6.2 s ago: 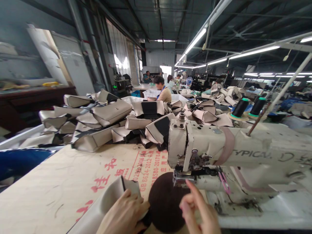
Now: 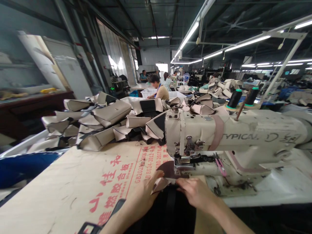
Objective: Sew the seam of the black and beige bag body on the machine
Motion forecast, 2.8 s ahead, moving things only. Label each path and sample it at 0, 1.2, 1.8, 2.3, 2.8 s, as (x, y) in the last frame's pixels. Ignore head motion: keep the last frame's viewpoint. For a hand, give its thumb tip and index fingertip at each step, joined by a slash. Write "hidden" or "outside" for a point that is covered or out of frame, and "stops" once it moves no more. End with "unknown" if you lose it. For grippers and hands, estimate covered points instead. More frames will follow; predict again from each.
black and beige bag body: (158, 211) (167, 206) (165, 206) (163, 216) (163, 217)
left hand: (161, 186)/(166, 173) (178, 179)/(171, 189) (176, 180)/(167, 188) (166, 193)/(171, 184) (168, 188)/(174, 190)
right hand: (182, 188)/(173, 185) (183, 191)/(180, 196) (181, 187)/(176, 183) (180, 186)/(176, 187) (181, 187)/(173, 185)

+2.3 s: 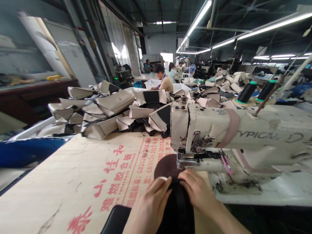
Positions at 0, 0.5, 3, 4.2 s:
black and beige bag body: (163, 211) (163, 211) (157, 178) (149, 209)
left hand: (168, 189)/(173, 179) (170, 183)/(175, 185) (168, 157)/(165, 159) (145, 192)/(161, 176)
right hand: (183, 182)/(178, 183) (183, 182)/(175, 180) (176, 174)/(172, 179) (179, 188)/(173, 185)

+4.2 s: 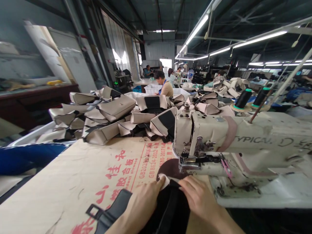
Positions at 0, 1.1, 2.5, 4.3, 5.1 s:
black and beige bag body: (156, 211) (180, 203) (175, 211) (161, 179) (162, 175)
left hand: (151, 195)/(165, 179) (177, 193)/(185, 186) (182, 186)/(176, 191) (175, 154)/(175, 157) unknown
right hand: (183, 189)/(178, 188) (187, 193)/(185, 200) (183, 184)/(182, 190) (182, 164)/(174, 170) (185, 160)/(176, 168)

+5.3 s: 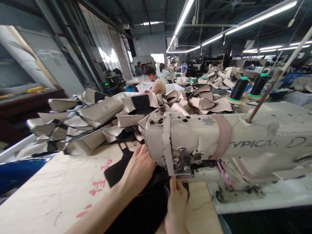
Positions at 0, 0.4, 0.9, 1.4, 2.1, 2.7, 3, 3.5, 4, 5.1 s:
black and beige bag body: (141, 201) (127, 212) (129, 204) (127, 207) (128, 208) (126, 210) (127, 207) (125, 208) (125, 204) (128, 190)
right hand: (174, 174)/(166, 182) (172, 176)/(166, 181) (172, 177)/(166, 181) (173, 178)/(171, 185) (173, 177)/(170, 189) (173, 177)/(171, 189) (172, 176)/(171, 189) (173, 175)/(171, 188) (273, 183)/(278, 172) (281, 189)/(284, 173)

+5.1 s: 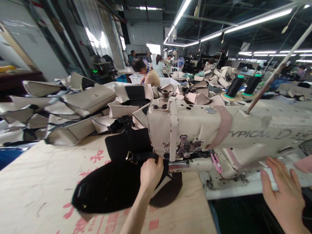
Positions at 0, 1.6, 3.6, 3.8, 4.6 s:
black and beige bag body: (121, 179) (121, 176) (92, 194) (88, 196) (32, 213)
left hand: (160, 156)/(161, 165) (159, 157)/(160, 162) (123, 193)/(128, 178) (128, 193)/(130, 185) (82, 199)/(88, 186)

